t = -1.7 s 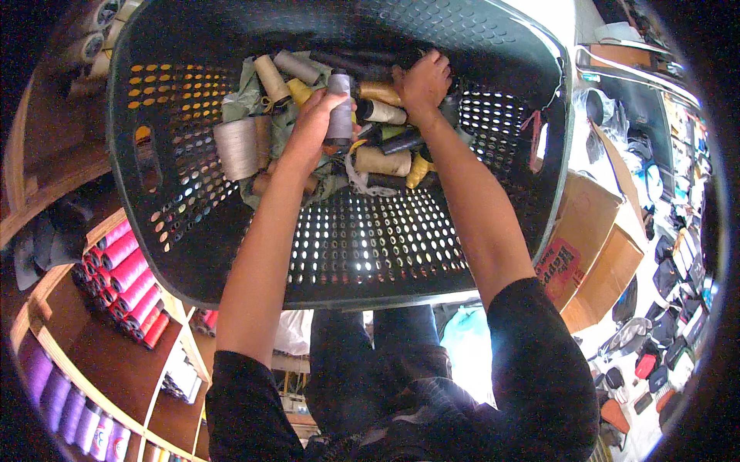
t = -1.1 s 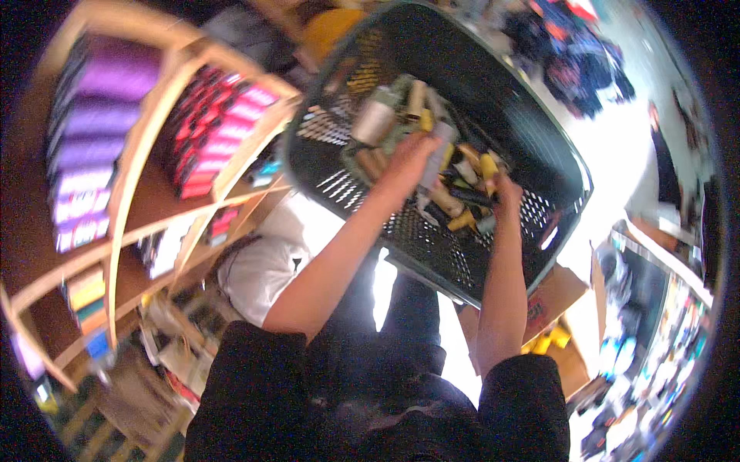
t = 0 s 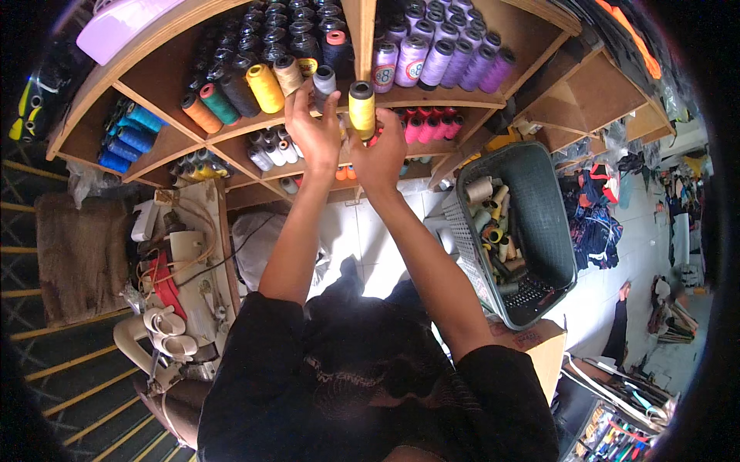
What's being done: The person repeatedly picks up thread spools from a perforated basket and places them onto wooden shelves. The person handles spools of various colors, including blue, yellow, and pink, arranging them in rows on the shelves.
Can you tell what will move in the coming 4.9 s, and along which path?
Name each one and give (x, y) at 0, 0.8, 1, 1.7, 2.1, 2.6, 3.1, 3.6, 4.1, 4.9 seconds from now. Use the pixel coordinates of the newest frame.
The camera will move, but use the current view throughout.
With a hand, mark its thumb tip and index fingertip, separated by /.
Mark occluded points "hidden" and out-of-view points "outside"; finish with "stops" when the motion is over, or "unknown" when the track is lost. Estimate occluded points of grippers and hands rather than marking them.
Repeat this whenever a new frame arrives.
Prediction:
yellow thread spool: (362, 110) (340, 76) (340, 76) (340, 76) (340, 76) hidden hidden hidden hidden hidden
left hand: (334, 95)/(313, 81) (325, 116)/(313, 104) (327, 124)/(314, 103) (353, 317)/(340, 326) (353, 365)/(351, 368) (311, 199)/(309, 196) (288, 160)/(288, 157) (286, 173)/(282, 165) (281, 187)/(278, 180) (281, 175)/(279, 166)
right hand: (351, 131)/(373, 112) (339, 110)/(354, 108) (343, 106)/(354, 106) (397, 305)/(412, 300) (424, 336)/(431, 334) (327, 211)/(331, 209) (315, 179)/(316, 174) (334, 164)/(332, 158) (340, 162)/(343, 152) (352, 156)/(352, 146)

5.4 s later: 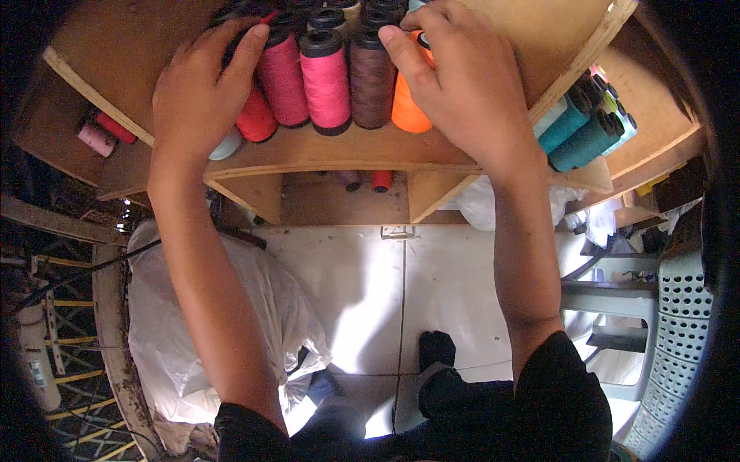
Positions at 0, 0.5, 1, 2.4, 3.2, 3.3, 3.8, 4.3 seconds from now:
left hand: (262, 34)/(249, 23) (299, 43)/(300, 1) (321, 83)/(328, 21) (306, 2)/outside (293, 14)/outside (293, 13)/outside (351, 25)/outside (372, 48)/(344, 6)
right hand: (397, 34)/(426, 15) (403, 83)/(427, 30) (400, 87)/(424, 35) (412, 0)/outside (335, 9)/(366, 10) (336, 9)/(365, 16) outside outside

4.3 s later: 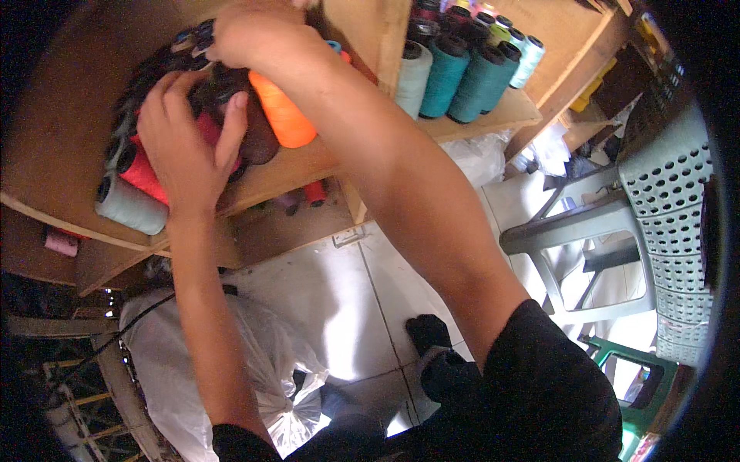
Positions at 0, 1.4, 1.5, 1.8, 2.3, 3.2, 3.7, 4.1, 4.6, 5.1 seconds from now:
teal thread spool: (501, 79) (488, 66) (489, 67) (539, 77) (554, 71) stops
teal thread spool: (476, 85) (476, 85) (476, 85) (476, 85) (476, 85) (507, 73) (510, 73) (528, 70) stops
bright turquoise thread spool: (443, 79) (443, 79) (443, 79) (443, 79) (443, 79) (470, 74) (442, 73) (452, 71) (467, 75) (480, 68)
pale blue thread spool: (413, 80) hidden hidden hidden hidden hidden hidden hidden hidden (442, 66)
left hand: (230, 97)/(193, 74) (441, 113)/(457, 66) (441, 108)/(457, 55) (426, 99)/(435, 33) (417, 97)/(418, 24) (466, 80)/(463, 42) (448, 73)/(434, 39) (450, 84)/(440, 34) (409, 102)/(443, 44) (461, 80)/(439, 31)
right hand: (215, 39)/(227, 35) (457, 93)/(463, 61) (455, 95)/(461, 65) (502, 84)/(518, 69) (497, 105)/(523, 85) (481, 101)/(514, 82) (495, 101)/(523, 82) (439, 115)/(448, 69) (451, 103)/(478, 86) (469, 100)/(489, 88)

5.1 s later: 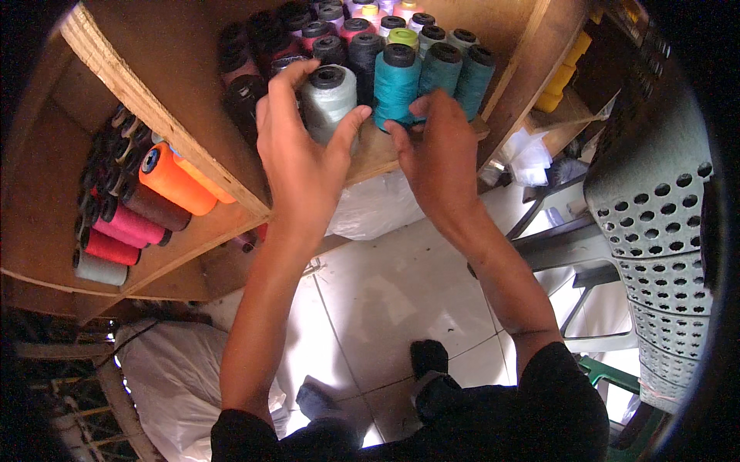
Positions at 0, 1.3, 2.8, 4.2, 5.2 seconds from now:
pale blue thread spool: (330, 104) (360, 101) (344, 110) stops
black plastic-wrapped thread spool: (245, 104) hidden (312, 126) (310, 115) (310, 115)
black spool with yellow label: (289, 66) (300, 95) (288, 86) stops
light pink thread spool: (238, 65) hidden (251, 99) (372, 83) (337, 185)
left hand: (361, 112)/(314, 65) (271, 120)/(264, 75) (344, 145)/(288, 115) (362, 174)/(284, 125) (365, 210)/(321, 159)
right hand: (392, 129)/(415, 109) (358, 144)/(385, 131) (260, 76)/(263, 48) outside (266, 29)/(268, 16)

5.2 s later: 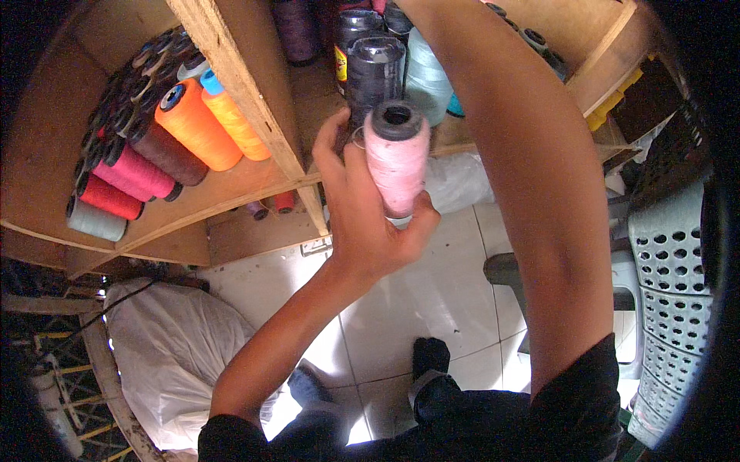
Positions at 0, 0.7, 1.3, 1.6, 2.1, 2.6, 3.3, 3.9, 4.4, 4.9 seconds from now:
light pink thread spool: (397, 158) (403, 154) (405, 156) (402, 153) (407, 153) (404, 154) (351, 117) (346, 76) (369, 112) (368, 110)
dark purple thread spool: hidden hidden hidden hidden hidden (305, 4) (293, 41) stops
left hand: (410, 192)/(374, 128) (412, 187)/(377, 134) (410, 188)/(375, 136) (412, 187)/(374, 136) (411, 186)/(376, 139) (410, 186)/(374, 136) (389, 149)/(349, 107) (382, 111)/(371, 115) (389, 141)/(355, 97) (390, 142)/(357, 96)

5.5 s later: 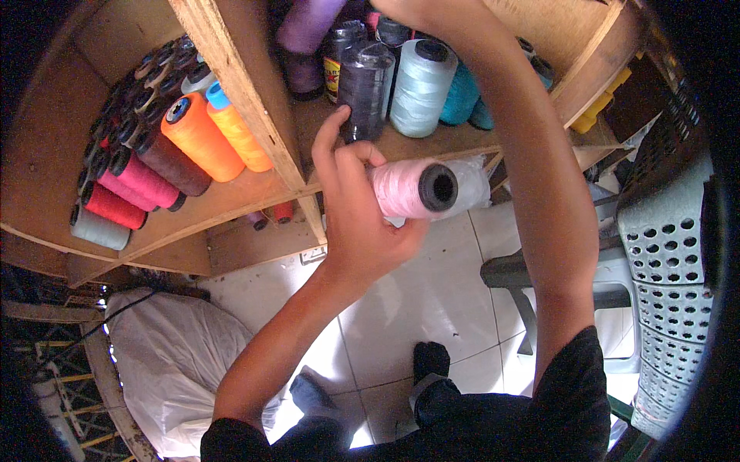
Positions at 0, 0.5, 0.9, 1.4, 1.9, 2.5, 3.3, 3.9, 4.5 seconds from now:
light pink thread spool: (412, 189) (398, 172) (393, 138) (390, 144) (422, 227) (415, 188) (431, 193) (413, 190) (416, 197)
purple thread spool: (310, 23) (308, 81) (300, 72) (300, 72) (300, 72) hidden hidden hidden hidden
light purple thread spool: hidden hidden hidden hidden (326, 19) (304, 105) (308, 98) stops
left hand: (404, 194)/(373, 144) (396, 190)/(360, 154) (394, 174)/(357, 139) (390, 180)/(355, 144) (415, 227)/(374, 164) (412, 208)/(374, 167) (410, 213)/(374, 173) (402, 207)/(367, 172) (401, 210)/(369, 180)
right hand: outside (314, 24)/(318, 14) outside outside outside (303, 55)/(320, 54) outside/(400, 2) outside outside

